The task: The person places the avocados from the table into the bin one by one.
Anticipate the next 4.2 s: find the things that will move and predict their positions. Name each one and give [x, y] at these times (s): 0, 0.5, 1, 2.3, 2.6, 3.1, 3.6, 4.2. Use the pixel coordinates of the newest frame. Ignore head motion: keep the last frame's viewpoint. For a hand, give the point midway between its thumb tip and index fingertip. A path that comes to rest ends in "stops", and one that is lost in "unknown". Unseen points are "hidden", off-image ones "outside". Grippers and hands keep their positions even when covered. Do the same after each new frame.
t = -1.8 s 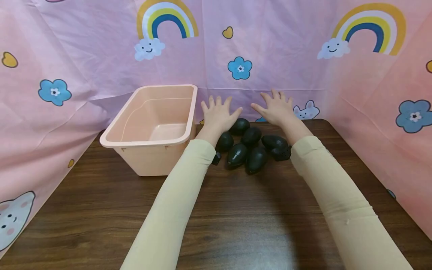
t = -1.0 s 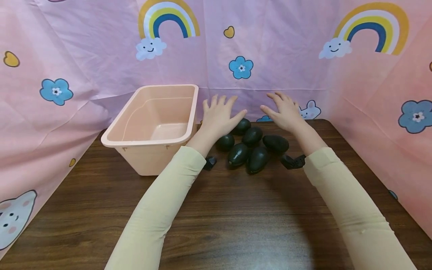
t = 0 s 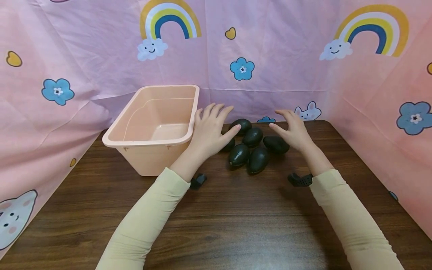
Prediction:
left hand: [230, 116] [225, 125] [212, 133] [171, 142] [167, 143] [159, 146] stops
right hand: [265, 118] [271, 125] [273, 133] [278, 138] unknown

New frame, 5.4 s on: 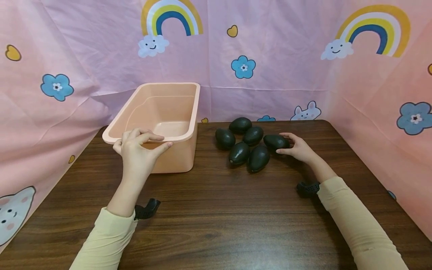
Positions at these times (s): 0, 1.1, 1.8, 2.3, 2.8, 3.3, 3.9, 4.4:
dark green avocado: [277, 143] [277, 142] [275, 136] [272, 135] [268, 133] [262, 129] [256, 124] [248, 120]
right hand: [272, 142] [271, 141] [269, 135] [266, 134] [263, 132] [256, 129] [250, 124] [243, 120]

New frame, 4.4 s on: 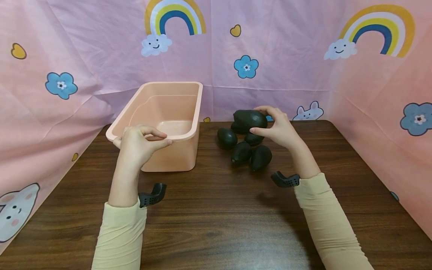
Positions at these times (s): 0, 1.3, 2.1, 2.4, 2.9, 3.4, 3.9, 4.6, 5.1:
dark green avocado: [250, 120] [229, 116] [218, 114] [213, 112] [206, 112] [198, 111] [189, 111] [182, 112] [179, 114]
right hand: [246, 120] [224, 116] [212, 113] [208, 111] [200, 111] [192, 110] [183, 110] [175, 111] [171, 113]

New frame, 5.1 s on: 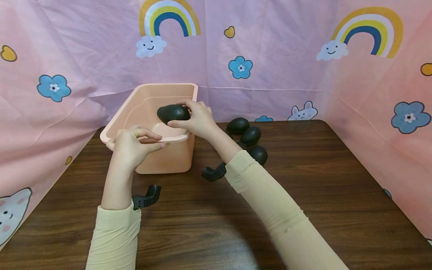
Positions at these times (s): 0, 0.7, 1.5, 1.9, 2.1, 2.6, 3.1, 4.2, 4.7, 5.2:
dark green avocado: [173, 115] [174, 123] [173, 136] [173, 136] [173, 136] [173, 136] hidden hidden hidden hidden
right hand: [166, 114] [166, 116] [171, 120] [176, 121] [180, 120] [190, 120] [201, 122] [220, 130] [231, 136] [235, 140]

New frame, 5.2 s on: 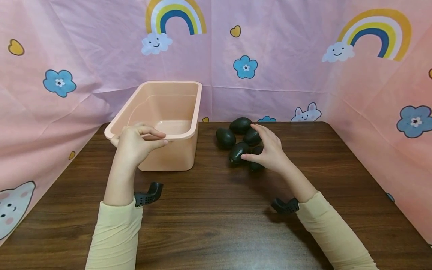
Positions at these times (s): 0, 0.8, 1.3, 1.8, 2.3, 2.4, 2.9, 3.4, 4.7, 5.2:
dark green avocado: [257, 159] [257, 159] [257, 159] [257, 159] [257, 159] [257, 159] [258, 158] [258, 158] [262, 152] [261, 147]
right hand: [239, 140] [245, 148] [247, 153] [248, 154] [249, 156] [249, 156] [249, 155] [249, 156] [251, 151] [251, 144]

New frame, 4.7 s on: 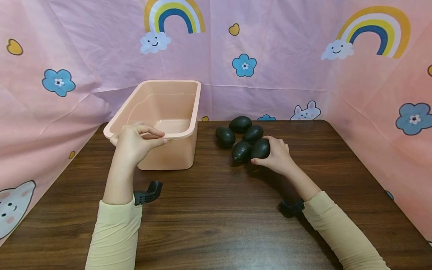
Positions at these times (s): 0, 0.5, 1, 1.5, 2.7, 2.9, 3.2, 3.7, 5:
dark green avocado: [261, 150] [260, 145] [258, 139] [255, 136] [242, 127] [238, 126] [236, 125] [229, 120] [204, 112]
right hand: [250, 149] [251, 143] [248, 137] [245, 133] [233, 124] [229, 123] [226, 122] [220, 117] [195, 110]

